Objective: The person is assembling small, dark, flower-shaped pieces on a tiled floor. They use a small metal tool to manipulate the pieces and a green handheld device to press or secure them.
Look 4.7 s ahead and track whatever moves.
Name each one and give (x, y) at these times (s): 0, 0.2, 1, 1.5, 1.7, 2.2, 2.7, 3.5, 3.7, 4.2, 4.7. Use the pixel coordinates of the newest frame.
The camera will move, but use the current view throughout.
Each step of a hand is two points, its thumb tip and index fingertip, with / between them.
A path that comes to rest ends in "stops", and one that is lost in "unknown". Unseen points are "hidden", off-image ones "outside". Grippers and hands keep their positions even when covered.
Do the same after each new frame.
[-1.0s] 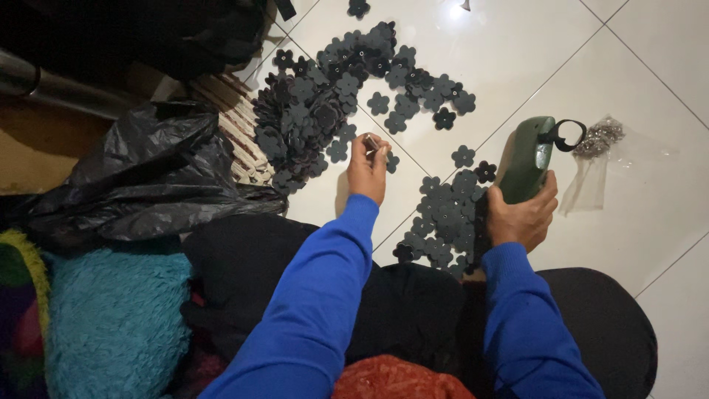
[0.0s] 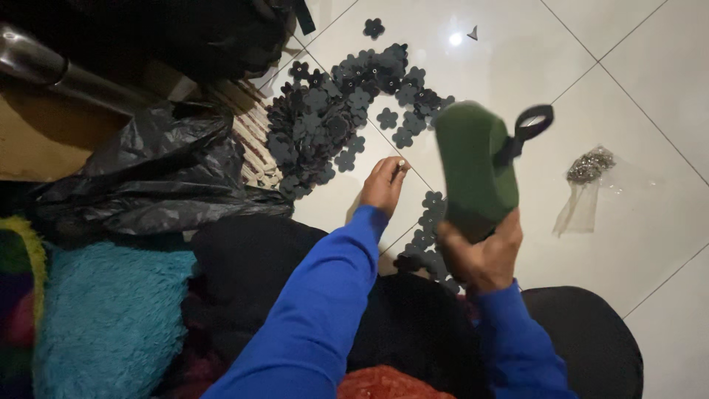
green bottle-shaped device with black loop: (476, 168) (421, 186) (436, 191) (465, 181) (535, 180) (539, 197) (537, 198) (537, 192) stops
small metal punch tool: (397, 171) (398, 171) (402, 171) (392, 169) (366, 153) (393, 170) (412, 178) (354, 152) (358, 158) (366, 157) (377, 164)
dark flower-shaped piece: (398, 175) (398, 175) (398, 175) (398, 175) (398, 175) (405, 180) (425, 190) hidden hidden hidden hidden
left hand: (405, 169)/(405, 165) (400, 175)/(404, 157) (409, 169)/(411, 157) (404, 163)/(405, 158) (375, 154)/(372, 150) (405, 182)/(391, 178) (422, 192)/(412, 187) (364, 152)/(362, 143) (369, 150)/(362, 142) (379, 155)/(372, 148) (390, 162)/(386, 158)
right hand: (445, 225)/(487, 184) (411, 235)/(452, 178) (424, 238)/(466, 183) (446, 224)/(485, 186) (510, 203)/(534, 190) (516, 211)/(554, 199) (515, 222)/(566, 201) (512, 218)/(565, 201) (512, 217)/(566, 200) (512, 218)/(565, 201) (505, 219)/(565, 202)

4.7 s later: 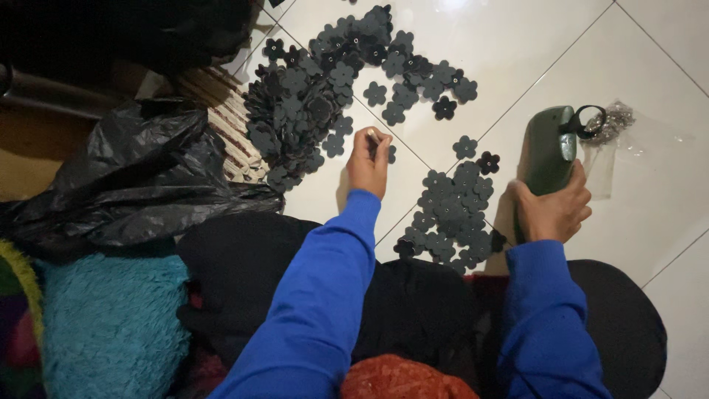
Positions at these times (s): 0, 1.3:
green bottle-shaped device with black loop: (548, 155) (435, 151)
left hand: (387, 139)/(383, 134) (397, 143)/(397, 137)
right hand: (515, 189)/(579, 164) (424, 202)/(455, 161)

